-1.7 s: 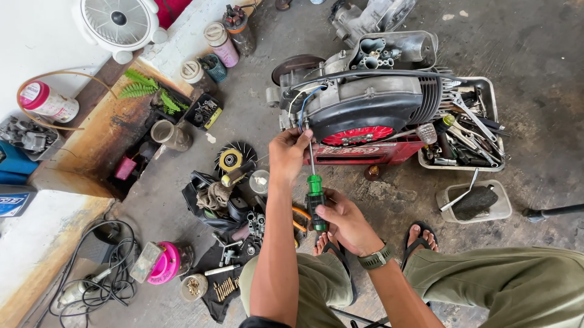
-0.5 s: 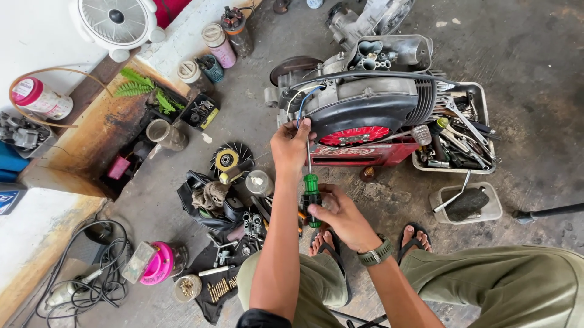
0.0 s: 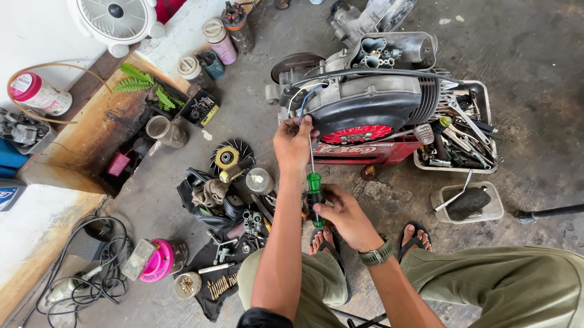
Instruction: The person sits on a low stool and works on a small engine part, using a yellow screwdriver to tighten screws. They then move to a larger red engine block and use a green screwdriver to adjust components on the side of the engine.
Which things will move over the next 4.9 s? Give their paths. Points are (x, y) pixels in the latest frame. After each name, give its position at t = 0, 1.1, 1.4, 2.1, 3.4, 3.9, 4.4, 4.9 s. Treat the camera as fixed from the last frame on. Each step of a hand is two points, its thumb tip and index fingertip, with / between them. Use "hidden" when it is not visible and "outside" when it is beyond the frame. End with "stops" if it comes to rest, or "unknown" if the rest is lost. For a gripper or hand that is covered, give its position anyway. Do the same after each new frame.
green-handled screwdriver: (315, 192) (316, 195) (323, 208) (330, 209) (332, 209) (332, 208) (338, 208) (341, 213)
right hand: (313, 207)/(313, 189) (311, 211)/(322, 188) (318, 226)/(329, 205) (324, 229)/(334, 212) (323, 234)/(333, 212) (326, 231)/(335, 211) (330, 232)/(339, 211) (335, 233)/(344, 215)

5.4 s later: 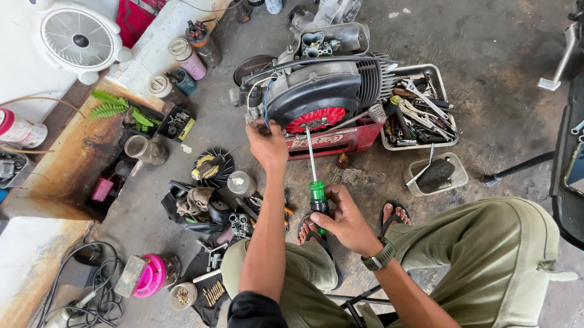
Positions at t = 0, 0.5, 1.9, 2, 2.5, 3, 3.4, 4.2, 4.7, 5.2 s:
green-handled screwdriver: (318, 195) (379, 190) (446, 165) (458, 159) (398, 166) (395, 176) (405, 164) (475, 179) (481, 144) (504, 127)
dark flat stone: (435, 175) (435, 175) (432, 177) (440, 164) (373, 178) (376, 192) (375, 180) stops
left hand: (272, 122)/(266, 124) (319, 148)/(304, 141) (372, 162)/(376, 156) (368, 159)/(371, 151) (335, 175)/(335, 174) (339, 180)/(338, 179) (361, 183)/(359, 183) (367, 181)/(367, 182) (402, 152)/(398, 157) (378, 126)/(383, 119)
right hand: (314, 215)/(321, 197) (373, 215)/(384, 189) (445, 172)/(452, 164) (456, 165)/(462, 157) (387, 175)/(395, 174) (386, 184)/(394, 181) (389, 171)/(393, 170) (470, 182)/(468, 179) (478, 149)/(485, 137) (509, 112)/(509, 102)

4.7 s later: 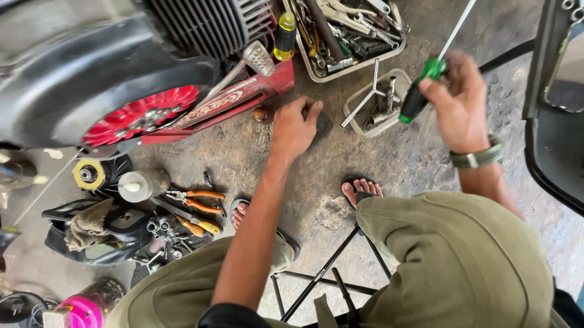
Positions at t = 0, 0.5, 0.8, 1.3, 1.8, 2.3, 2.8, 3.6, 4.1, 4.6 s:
green-handled screwdriver: (429, 75) (466, 112) (402, 101) (287, 137) (192, 222) (163, 235) (193, 220) (222, 202) (219, 186) (236, 128)
yellow and black screwdriver: (285, 36) (285, 36) (285, 36) (285, 36) (285, 36) (285, 36) (286, 32) (331, 33) (382, 34) (407, 13)
left hand: (320, 106)/(318, 111) (188, 164)/(199, 140) (98, 201)/(114, 178) (39, 222)/(56, 202) (208, 258)/(175, 212) (172, 263)/(159, 227) (195, 242)/(181, 219) (228, 226)/(213, 196) (229, 210)/(215, 184) (246, 143)/(248, 155)
right hand: (426, 84)/(435, 61) (482, 76)/(481, 42) (393, 102)/(396, 48) (288, 151)/(281, 135) (198, 228)/(176, 206) (229, 182)/(218, 175) (281, 65)/(290, 13) unknown

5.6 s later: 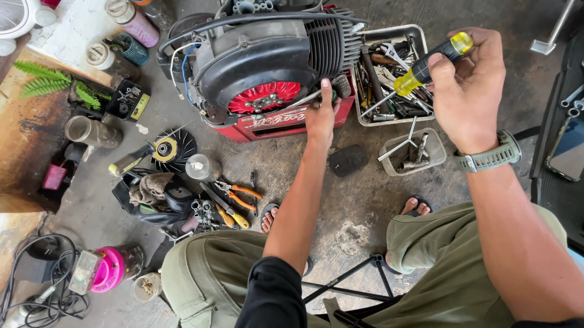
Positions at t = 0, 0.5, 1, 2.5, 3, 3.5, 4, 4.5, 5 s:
yellow and black screwdriver: (425, 69) (411, 57) (276, 149) (239, 139) stops
left hand: (327, 81)/(333, 95) (316, 119)/(320, 123) (263, 73)/(267, 59) (252, 59)/(261, 62) (260, 64)/(263, 69) (224, 63)/(270, 89) (223, 71)/(263, 88) (233, 72)/(257, 89) (230, 91)/(247, 100)
right hand: (437, 58)/(452, 43) (426, 72)/(422, 48) (293, 135)/(282, 137) (270, 120)/(261, 130) (264, 119)/(253, 127) (264, 117)/(251, 129) (262, 122)/(251, 131) (265, 118)/(255, 131) (261, 118)/(253, 131)

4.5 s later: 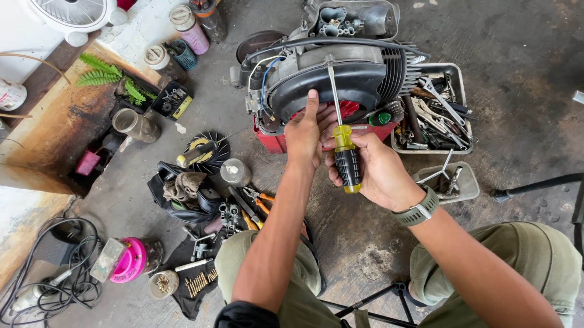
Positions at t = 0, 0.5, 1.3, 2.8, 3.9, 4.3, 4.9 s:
left hand: (314, 90)/(326, 107) (297, 106)/(308, 116) (298, 105)/(308, 109) (305, 106)/(304, 112) stops
right hand: (345, 135)/(329, 146) (343, 134)/(329, 146) (337, 140)/(334, 144) (338, 139)/(328, 148) (340, 143)/(327, 142) (356, 129)/(334, 142) (332, 155)/(328, 146)

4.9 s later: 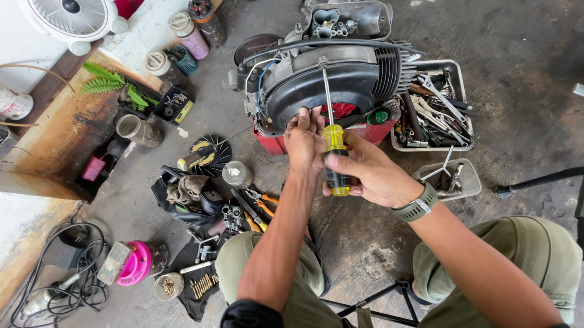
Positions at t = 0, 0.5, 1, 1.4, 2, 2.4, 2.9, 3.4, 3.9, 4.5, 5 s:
right hand: (326, 154)/(322, 145) (329, 161)/(319, 156) (329, 170)/(320, 152) (331, 162)/(323, 148) (336, 165)/(322, 151) (338, 159)/(325, 151) (341, 149)/(328, 154) (342, 155)/(334, 147) (344, 156)/(329, 148) (346, 161)/(335, 150) (345, 161)/(332, 155)

